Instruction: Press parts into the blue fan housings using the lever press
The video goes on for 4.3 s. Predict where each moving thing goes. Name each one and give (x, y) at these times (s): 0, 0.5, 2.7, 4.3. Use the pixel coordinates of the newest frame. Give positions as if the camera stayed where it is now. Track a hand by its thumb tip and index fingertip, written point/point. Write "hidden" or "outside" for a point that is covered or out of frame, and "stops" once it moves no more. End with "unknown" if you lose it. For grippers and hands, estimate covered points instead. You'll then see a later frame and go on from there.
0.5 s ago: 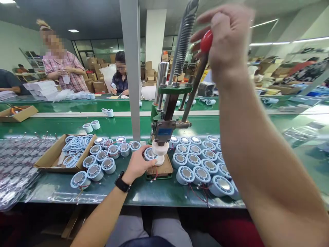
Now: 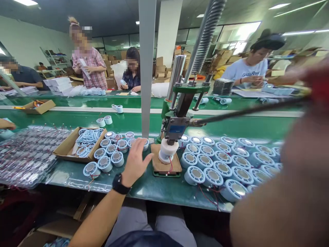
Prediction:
press lever with red knob: (230, 75) (247, 77) (219, 72) (219, 72)
blue fan housing: (117, 158) (123, 160) (139, 161) (149, 183)
blue slotted ring: hidden hidden (117, 172) (149, 182)
left hand: (150, 154)/(147, 142) (133, 167)/(133, 158) (109, 165)/(114, 162) (149, 190)/(147, 167)

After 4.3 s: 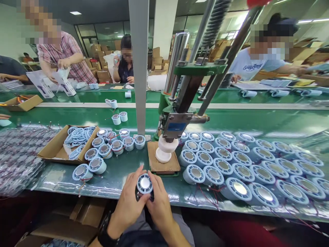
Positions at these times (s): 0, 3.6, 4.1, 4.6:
blue fan housing: (144, 185) (187, 181) hidden hidden
blue slotted ring: (144, 183) (185, 177) hidden hidden
right hand: (148, 190)/(147, 171) (177, 178)/(191, 163) outside (220, 169)/(218, 153)

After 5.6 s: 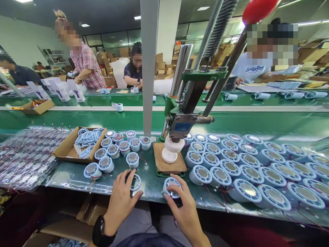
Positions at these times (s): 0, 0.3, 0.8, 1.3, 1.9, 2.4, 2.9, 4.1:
press lever with red knob: (231, 60) (231, 60) (231, 60) (231, 60) (231, 60) (220, 69) (225, 66) (234, 67)
blue fan housing: (172, 187) (164, 187) (153, 184) (152, 185) (153, 184) (162, 150) (171, 153) (170, 153)
blue slotted ring: (134, 182) (139, 181) (153, 181) (152, 183) (153, 182) (162, 147) hidden hidden
left hand: (136, 188)/(135, 170) (139, 186)/(138, 172) (151, 187)/(145, 165) (151, 189)/(146, 167) (154, 190)/(153, 173) (168, 152)/(165, 141) (177, 155)/(176, 142) (139, 163)/(140, 154)
right hand: (168, 192)/(167, 189) (163, 192)/(163, 176) (154, 191)/(159, 171) (156, 190)/(155, 174) (162, 195)/(157, 171) outside/(231, 12) outside/(233, 5) outside

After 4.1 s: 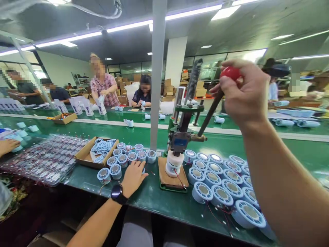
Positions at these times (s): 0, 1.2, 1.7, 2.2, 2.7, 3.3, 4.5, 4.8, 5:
press lever with red knob: (215, 104) (213, 101) (213, 101) (213, 101) (213, 101) (213, 101) (214, 101) (213, 179) (237, 163)
blue fan housing: (174, 167) (183, 175) outside hidden hidden hidden hidden hidden hidden
blue fan housing: (142, 169) (142, 169) (142, 169) (142, 169) (152, 182) (156, 190) (175, 166) stops
blue slotted ring: hidden hidden (133, 191) (135, 188) (136, 186) (156, 188) hidden hidden hidden
blue fan housing: (141, 156) (141, 156) (141, 156) (141, 156) (141, 156) (141, 156) (141, 156) (139, 160) (137, 162)
right hand: (226, 78)/(223, 65) (176, 174)/(195, 165) outside (227, 187)/(221, 176) (148, 185)/(146, 173) (155, 191)/(162, 178) (252, 58)/(214, 63) (238, 212)/(213, 201) (251, 185)/(240, 182)

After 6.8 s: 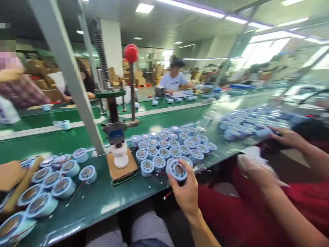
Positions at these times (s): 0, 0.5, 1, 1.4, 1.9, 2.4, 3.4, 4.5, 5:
blue fan housing: (88, 174) (88, 174) (88, 174) (103, 175) (110, 196) (111, 195) (123, 157) (123, 159) (109, 163)
blue slotted ring: hidden hidden (98, 200) (97, 201) (110, 194) (111, 193) hidden hidden hidden
blue fan housing: (65, 187) (65, 187) (65, 187) (65, 187) (65, 187) (65, 187) (65, 187) (87, 181) (97, 162)

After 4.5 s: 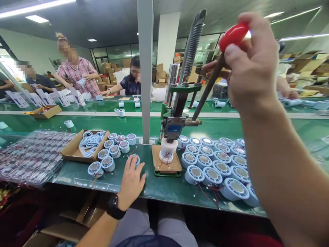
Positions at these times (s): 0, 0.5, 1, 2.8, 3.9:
blue fan housing: (167, 154) (153, 153) (132, 161) hidden hidden
blue fan housing: (134, 161) (144, 148) (144, 148) (144, 148) (152, 179)
blue slotted ring: hidden hidden hidden (136, 171) (152, 178)
left hand: (141, 172)/(144, 163) (105, 143)/(108, 138) (94, 148)/(91, 147) (138, 174)/(138, 167) (149, 186)/(153, 164)
right hand: (232, 38)/(228, 17) (158, 154)/(177, 140) (130, 172)/(130, 155) unknown

